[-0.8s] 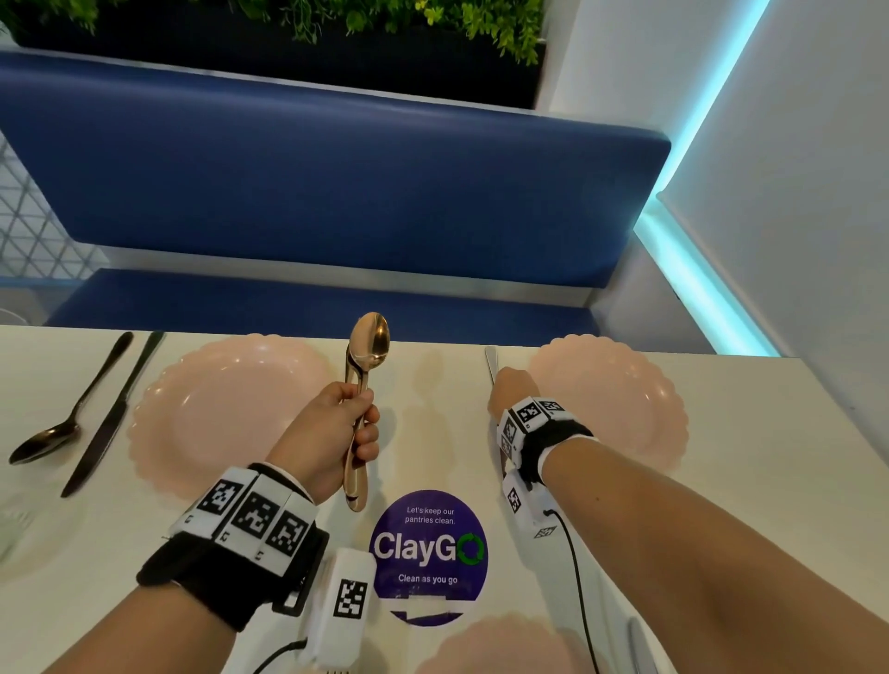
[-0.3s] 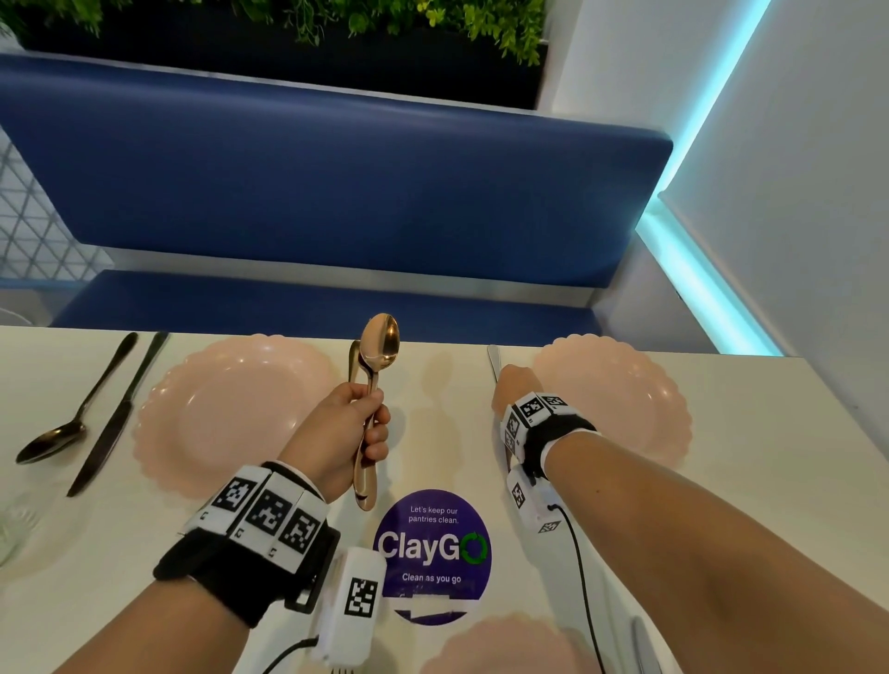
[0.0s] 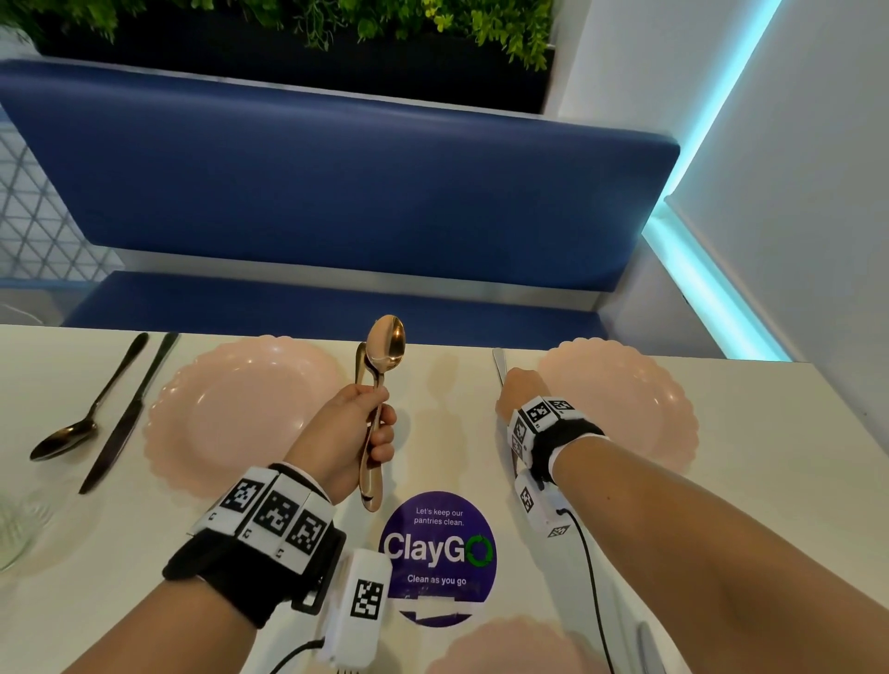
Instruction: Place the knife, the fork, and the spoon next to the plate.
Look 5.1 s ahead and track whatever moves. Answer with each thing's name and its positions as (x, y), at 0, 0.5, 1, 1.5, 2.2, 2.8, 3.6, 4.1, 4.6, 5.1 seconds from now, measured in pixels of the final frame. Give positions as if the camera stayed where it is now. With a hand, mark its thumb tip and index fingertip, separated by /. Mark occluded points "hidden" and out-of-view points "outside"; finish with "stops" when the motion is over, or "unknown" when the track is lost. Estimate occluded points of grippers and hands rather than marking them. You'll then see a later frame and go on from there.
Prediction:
silver table knife: (504, 384) (500, 368) (500, 368) (500, 368) (505, 380) (505, 384) (505, 384) (510, 418) stops
copper spoon: (376, 403) (402, 407) (481, 407) stops
copper fork: hidden (386, 410) (356, 402) (389, 419) (396, 415) (397, 414) (398, 415) hidden hidden hidden
left hand: (387, 391)/(393, 396) (400, 398)/(397, 402) (367, 389)/(373, 389) (401, 407)/(399, 408) (407, 406)/(406, 406) (408, 405)/(408, 404) (408, 406)/(407, 405) (488, 402)/(473, 389) unknown
right hand: (505, 388)/(510, 384) (405, 395)/(402, 395) (478, 396)/(482, 403) (479, 400)/(499, 401) (499, 389)/(507, 378) (500, 385)/(507, 379) (500, 379)/(507, 365) (492, 406)/(483, 401) unknown

